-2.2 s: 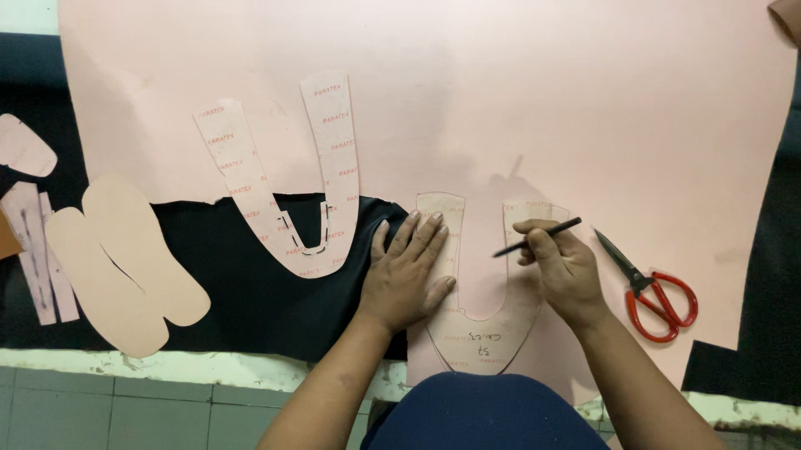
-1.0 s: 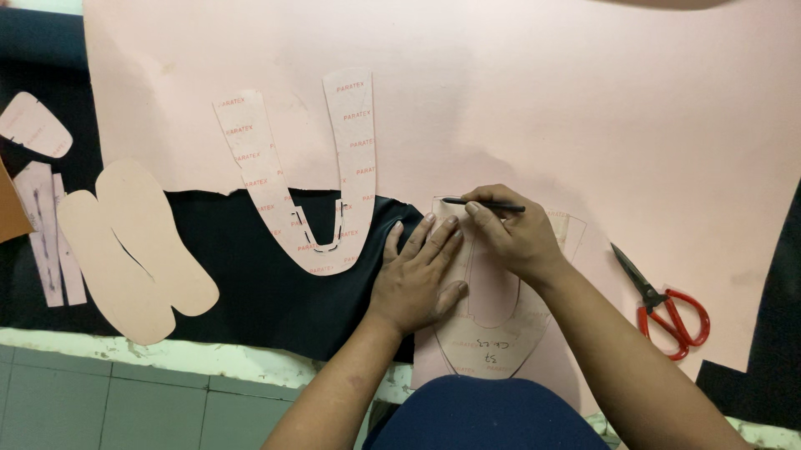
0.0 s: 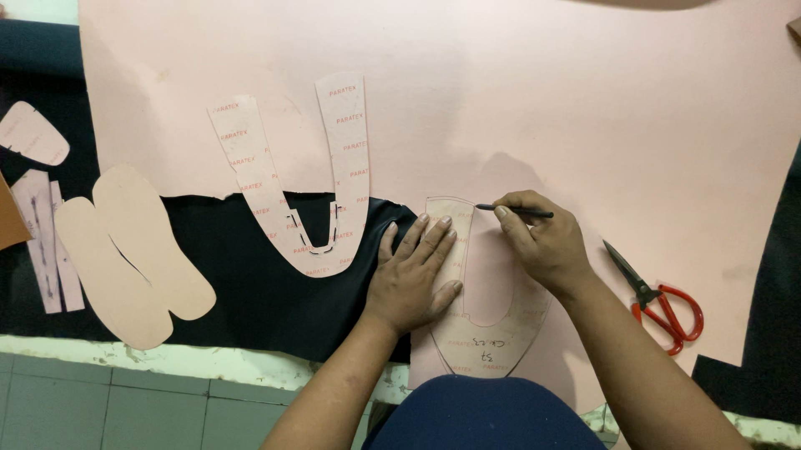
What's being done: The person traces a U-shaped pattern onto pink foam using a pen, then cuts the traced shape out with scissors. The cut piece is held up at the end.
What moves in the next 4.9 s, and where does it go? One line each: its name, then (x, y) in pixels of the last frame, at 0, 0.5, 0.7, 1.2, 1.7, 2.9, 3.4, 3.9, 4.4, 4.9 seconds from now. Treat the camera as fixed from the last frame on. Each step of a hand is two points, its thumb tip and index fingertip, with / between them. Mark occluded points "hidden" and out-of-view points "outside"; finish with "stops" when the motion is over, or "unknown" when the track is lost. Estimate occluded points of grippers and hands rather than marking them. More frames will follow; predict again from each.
black pen: (514, 210) (580, 252) (578, 261) (572, 274) stops
left hand: (459, 286)/(449, 232) (461, 288)/(452, 234) (462, 290)/(453, 236) (467, 295)/(442, 234) (465, 290)/(449, 232) (461, 289)/(449, 244) (461, 284)/(450, 247) (461, 271)/(432, 232) (460, 268)/(440, 231) (460, 269)/(440, 231)
right hand: (502, 213)/(499, 209) (553, 266)/(578, 232) (551, 276)/(577, 234) (556, 283)/(563, 251) (546, 294)/(569, 256) (545, 294)/(565, 257) (546, 292)/(573, 249) stops

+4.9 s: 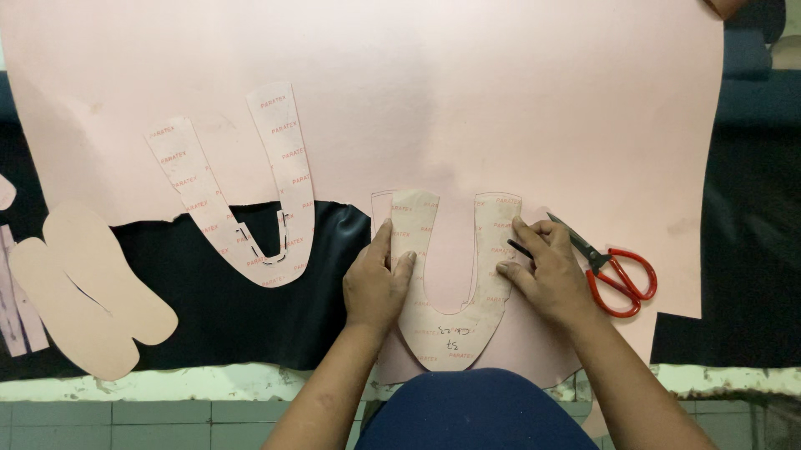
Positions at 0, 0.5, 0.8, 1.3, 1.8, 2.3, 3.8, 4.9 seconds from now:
black pen: (523, 250) (525, 250) (523, 254) (523, 254) (525, 253) (538, 209) (561, 205) (511, 292)
beige U-shaped template marked 37: (448, 331) (456, 330) (457, 332) (456, 332) (457, 333) (457, 333) hidden (417, 362)
left hand: (411, 256)/(387, 223) (489, 282)/(476, 229) stops
right hand: (499, 267)/(516, 222) (499, 268)/(516, 221) (500, 272)/(517, 226) (499, 272)/(517, 225) (509, 270)/(517, 227) (528, 207)/(521, 205) (549, 202)/(543, 208) (502, 297)/(505, 278)

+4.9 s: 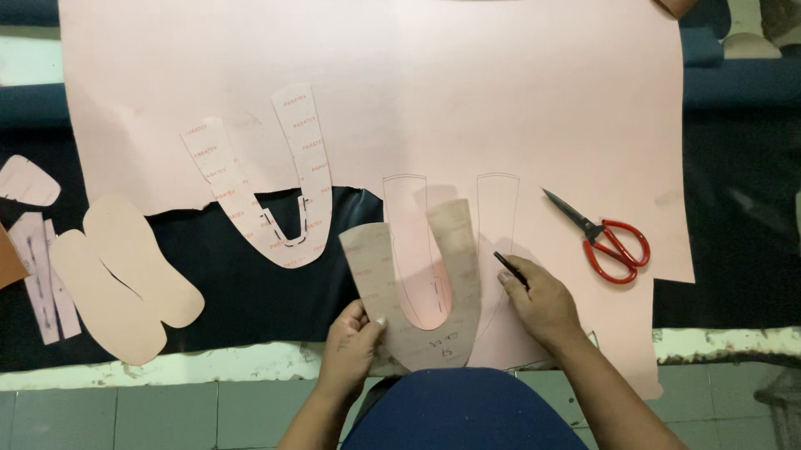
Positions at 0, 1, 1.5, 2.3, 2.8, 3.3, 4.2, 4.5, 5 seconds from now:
black pen: (513, 270) (403, 301) (279, 271) (285, 274) (302, 283) stops
beige U-shaped template marked 37: (428, 340) (240, 289) stops
red-handled scissors: (596, 233) (596, 233) (596, 233) (596, 233) (596, 233) (596, 233) (594, 232) (597, 234) (590, 258)
left hand: (382, 314)/(389, 302) (306, 324)/(311, 309) (307, 302)/(294, 285) (295, 295)/(274, 279) (418, 327)/(410, 308) (418, 329)/(405, 305) (409, 325)/(398, 309) (393, 322)/(380, 309) (398, 319)/(400, 312)
right hand: (505, 276)/(507, 260) (404, 297)/(411, 269) (403, 293)/(409, 270) (512, 282)/(527, 270) (506, 271)/(519, 274) (503, 271)/(515, 274) (584, 246)/(595, 230) (599, 259)/(618, 238) (578, 287)/(583, 281)

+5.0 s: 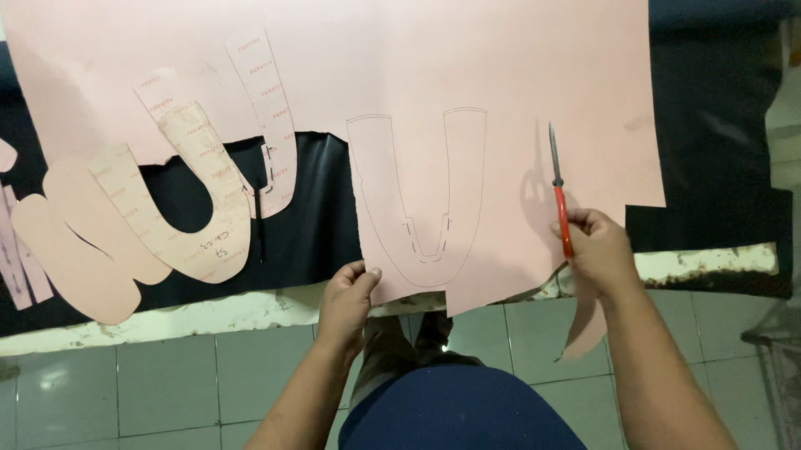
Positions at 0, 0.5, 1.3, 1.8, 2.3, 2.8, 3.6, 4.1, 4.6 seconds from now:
red-handled scissors: (559, 190) (501, 336) (451, 329) (457, 322) (457, 326) (458, 331) (473, 315) (484, 293) (489, 274)
large pink foam sheet: (369, 82) (379, 76) (407, 91) (411, 90) (413, 91) (412, 92) (403, 91) (396, 81) (388, 76)
left hand: (374, 269)/(378, 264) (399, 266)/(411, 270) (412, 281)/(426, 278) (414, 283)/(429, 280) (414, 282)/(426, 283) (413, 285)/(427, 285) (403, 287)/(418, 280) (401, 283)/(416, 273) (393, 282)/(405, 270)
right hand: (553, 225)/(559, 221) (501, 355)/(485, 351) (457, 339)/(427, 341) (451, 323)/(433, 317) (442, 327)/(424, 344) (438, 336)/(427, 351) (455, 323)/(442, 339) (467, 305)/(459, 320) (472, 288)/(461, 300)

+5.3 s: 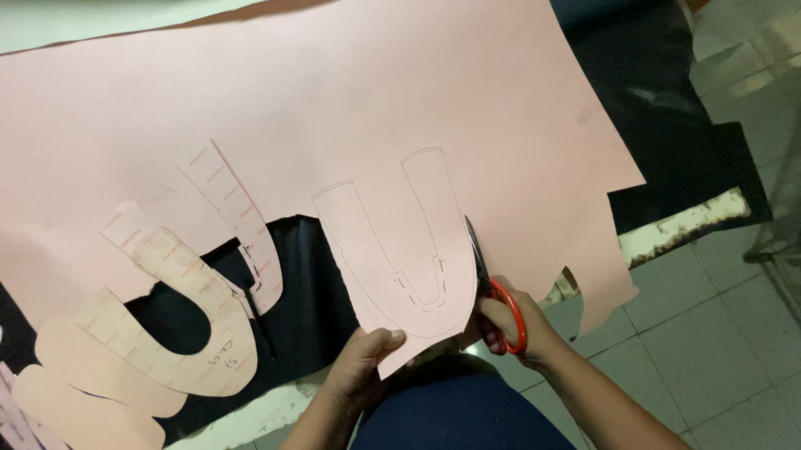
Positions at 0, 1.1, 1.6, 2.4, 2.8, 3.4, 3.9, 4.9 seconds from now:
red-handled scissors: (486, 284) (479, 247) (470, 227) (462, 198) (460, 196) (459, 186) (459, 183) (457, 173)
large pink foam sheet: (330, 143) (321, 134) (321, 135) (317, 135) stops
left hand: (400, 335)/(410, 315) (386, 338)/(402, 318) (384, 340)/(404, 318) (374, 334)/(401, 320) (368, 386)/(397, 318) (408, 337)/(380, 313) (405, 340)/(379, 323) (410, 334)/(393, 318)
right hand: (479, 300)/(475, 311) (466, 263)/(454, 271) (461, 240)/(447, 247) (452, 214)/(439, 217) (447, 229)/(436, 216) (445, 207)/(429, 215) (454, 209)/(448, 219) (453, 194)/(455, 205)

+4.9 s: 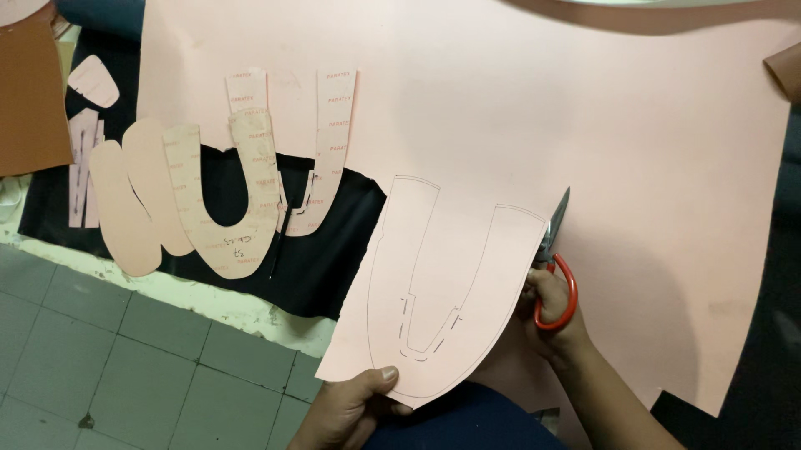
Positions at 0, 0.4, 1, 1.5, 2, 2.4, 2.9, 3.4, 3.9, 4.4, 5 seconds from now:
red-handled scissors: (548, 255) (556, 260) (576, 260) (570, 265) (579, 258) (594, 245) (585, 232) (575, 221) (559, 214) (546, 204) (535, 201)
left hand: (394, 363)/(391, 330) (390, 363)/(383, 333) (388, 370)/(384, 337) (372, 383)/(364, 338) (368, 379)/(359, 340) (378, 380)/(368, 349) (380, 378)/(378, 348) (384, 379)/(392, 353) (387, 373)/(397, 338) stops
right hand: (529, 268)/(522, 280) (547, 268)/(533, 282) (582, 263)/(576, 295) (581, 263)/(558, 299) (585, 265)/(585, 294) (591, 258)/(618, 280) (592, 247)/(622, 260) (586, 245)/(604, 251) (585, 232)/(600, 238) (569, 226)/(586, 228) (552, 224)/(572, 234)

